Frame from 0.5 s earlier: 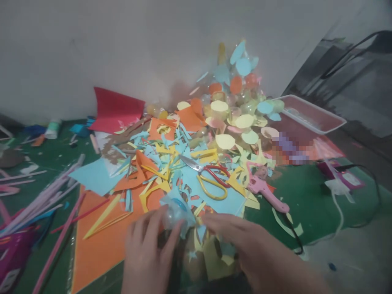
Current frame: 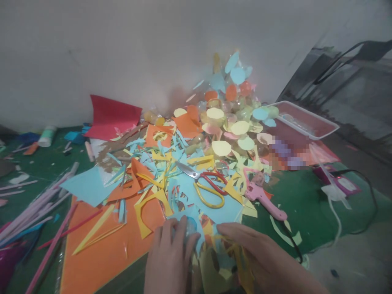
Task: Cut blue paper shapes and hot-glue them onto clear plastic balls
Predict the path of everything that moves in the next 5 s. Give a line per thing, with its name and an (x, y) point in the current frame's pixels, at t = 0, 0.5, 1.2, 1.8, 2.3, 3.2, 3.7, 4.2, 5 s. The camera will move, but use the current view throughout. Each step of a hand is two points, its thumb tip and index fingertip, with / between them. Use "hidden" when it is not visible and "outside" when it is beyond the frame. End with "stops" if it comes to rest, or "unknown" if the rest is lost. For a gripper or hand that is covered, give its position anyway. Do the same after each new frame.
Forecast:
clear plastic ball with blue paper: (189, 229) (187, 231) (184, 256) (169, 259) (172, 260) (184, 277) (177, 266) outside outside
scissors with yellow and red handles: (203, 180) (203, 180) (203, 180) (200, 178) (203, 180) (202, 161) (202, 157) (207, 202) (217, 282)
left hand: (180, 244)/(192, 237) (188, 234)/(187, 220) (187, 266)/(179, 237) (172, 274)/(162, 244) (174, 274)/(165, 246) outside/(177, 262) (178, 281)/(170, 252) outside/(139, 289) outside
right hand: (246, 260)/(215, 234) (249, 278)/(215, 249) (266, 243)/(247, 224) (209, 194)/(210, 185) (209, 190)/(210, 188) (194, 178)/(204, 182) (174, 175)/(179, 171) unknown

